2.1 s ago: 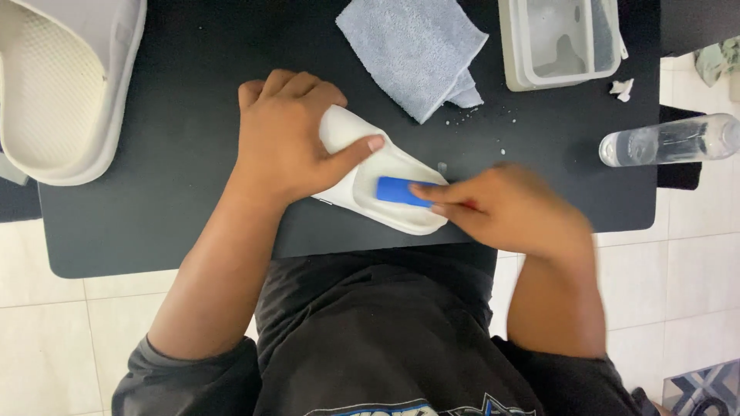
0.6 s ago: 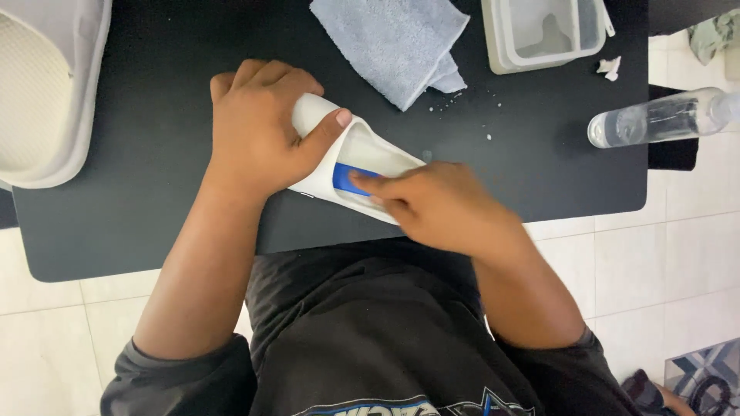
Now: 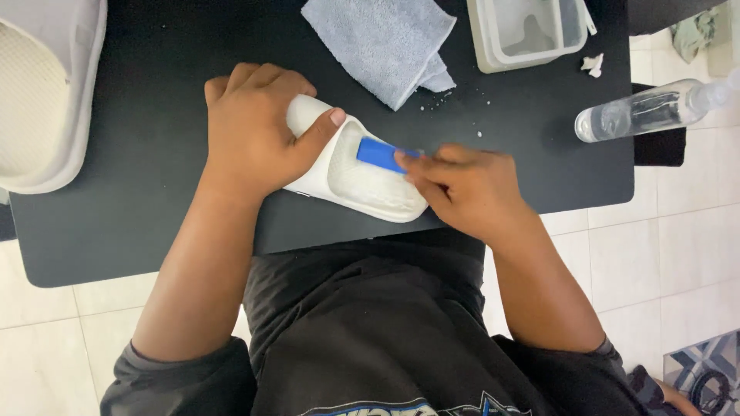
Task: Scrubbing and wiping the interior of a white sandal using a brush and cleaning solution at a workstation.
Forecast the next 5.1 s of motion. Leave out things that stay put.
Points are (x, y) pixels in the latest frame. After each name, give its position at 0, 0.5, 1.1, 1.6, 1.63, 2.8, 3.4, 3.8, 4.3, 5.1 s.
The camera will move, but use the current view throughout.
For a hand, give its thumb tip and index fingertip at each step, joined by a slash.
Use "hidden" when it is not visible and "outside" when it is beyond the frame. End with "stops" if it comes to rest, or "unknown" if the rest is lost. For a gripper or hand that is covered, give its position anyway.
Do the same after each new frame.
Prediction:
blue brush with red handle: (393, 158) (380, 147) (345, 171) (345, 161) (355, 138) (360, 128) (345, 173) (359, 151) (369, 160) (385, 183)
right hand: (416, 169)/(400, 159) (400, 165)/(385, 149) (368, 184)/(333, 169) (367, 175)/(361, 180) (366, 170)/(359, 172) (369, 150)/(356, 144) (359, 181)/(349, 188) (377, 172)/(372, 178) (389, 178)/(391, 188) (409, 200)/(391, 194)

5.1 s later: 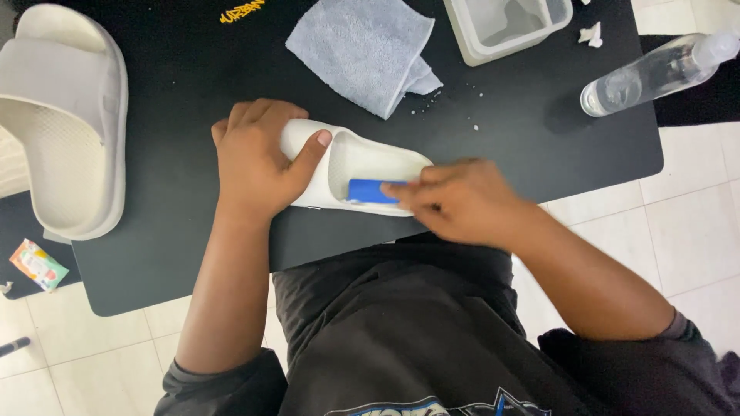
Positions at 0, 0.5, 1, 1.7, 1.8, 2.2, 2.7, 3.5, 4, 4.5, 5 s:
blue brush with red handle: (383, 192) (395, 194) (400, 191) (379, 193) (389, 162) (362, 187) (350, 180) (351, 143) (353, 147) (352, 166) (349, 180)
right hand: (408, 204)/(391, 201) (418, 206)/(407, 205) (423, 203)/(405, 198) (404, 205)/(378, 198) (413, 177)/(398, 170) (382, 199)/(363, 195) (370, 194)/(348, 190) (360, 160)/(351, 161) (365, 168)/(354, 163) (363, 185)/(349, 177) (359, 198)/(352, 195)

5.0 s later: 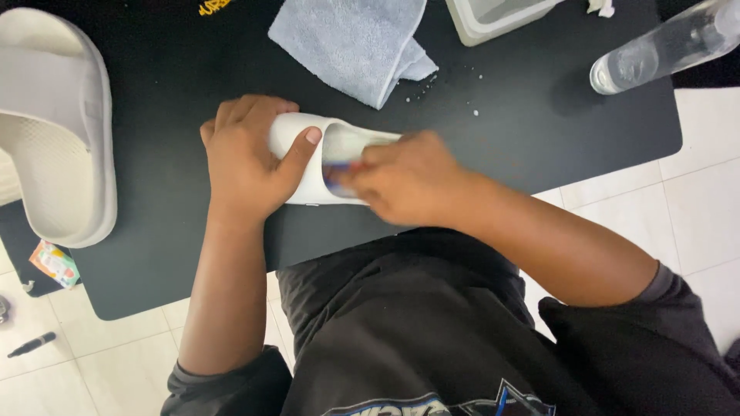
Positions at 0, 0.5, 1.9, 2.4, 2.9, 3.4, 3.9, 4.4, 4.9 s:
blue brush with red handle: (342, 174) (343, 179) (379, 146) (405, 146) (413, 149) (413, 146) (411, 146) (399, 165) (393, 189)
right hand: (353, 193)/(346, 190) (354, 194)/(337, 190) (406, 170)/(386, 156) (434, 168)/(418, 160) (439, 169)/(437, 173) (445, 164)/(422, 157) (444, 162)/(423, 155) (433, 170)/(406, 165) (420, 195)/(399, 189)

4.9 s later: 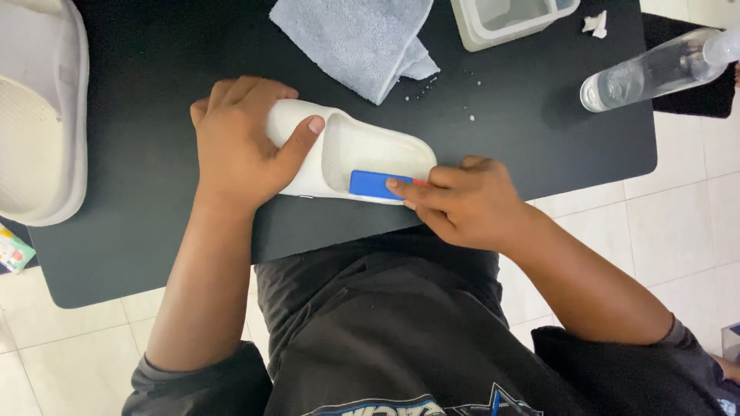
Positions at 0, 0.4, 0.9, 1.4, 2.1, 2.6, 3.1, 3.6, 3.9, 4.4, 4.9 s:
blue brush with red handle: (387, 186) (402, 145) (394, 163) (394, 154) (357, 176) (344, 168) (339, 170) (337, 168) (344, 131) (348, 130) (345, 154)
right hand: (414, 195)/(393, 186) (430, 158)/(411, 146) (425, 173)/(402, 162) (428, 160)/(402, 156) (377, 183)/(354, 175) (361, 183)/(331, 166) (352, 184)/(332, 177) (356, 180)/(332, 175) (366, 146)/(337, 129) (372, 144)/(340, 128) (359, 171)/(350, 166)

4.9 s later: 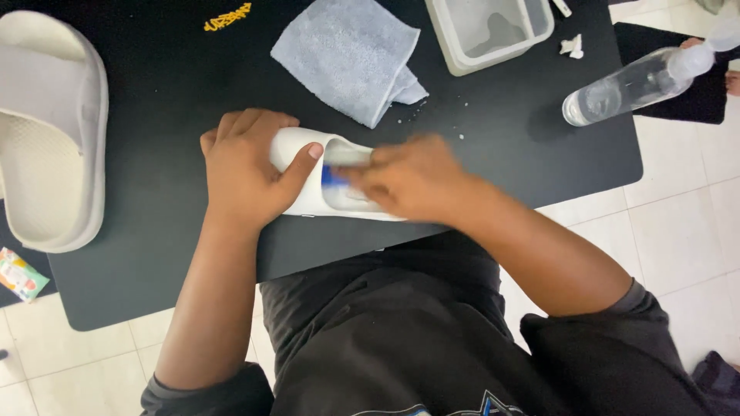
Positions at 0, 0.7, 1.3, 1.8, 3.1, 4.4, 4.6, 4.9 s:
blue brush with red handle: (343, 176) (339, 195) (339, 184) (337, 189) (352, 170) (391, 194) (399, 180) (389, 198)
right hand: (357, 191)/(349, 187) (344, 207)/(343, 205) (352, 198)/(341, 192) (348, 200)/(338, 198) (376, 186)/(366, 179) (416, 198)/(400, 194) (420, 191)/(409, 191) (414, 208)/(393, 204)

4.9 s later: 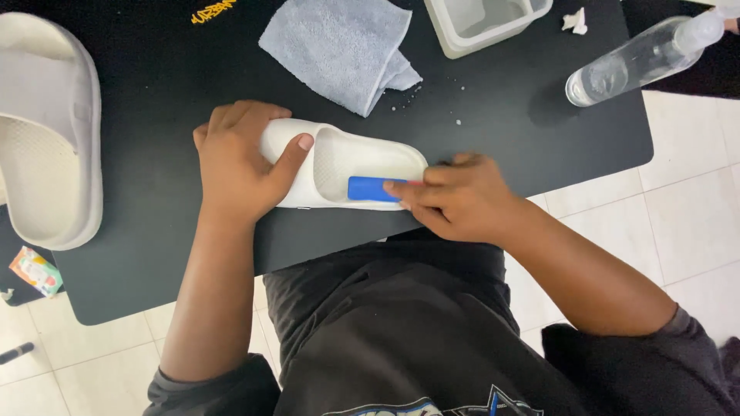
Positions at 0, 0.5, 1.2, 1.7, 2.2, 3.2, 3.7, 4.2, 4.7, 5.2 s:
blue brush with red handle: (384, 190) (399, 145) (390, 157) (372, 186) (357, 179) (330, 176) (328, 177) (327, 172) (326, 180) (332, 177)
right hand: (409, 199)/(389, 196) (429, 160)/(411, 147) (422, 168)/(401, 152) (397, 199)/(378, 185) (379, 190)/(363, 179) (341, 186)/(330, 174) (335, 188)/(322, 177) (336, 181)/(325, 172) (340, 188)/(344, 187) (349, 188)/(339, 182)

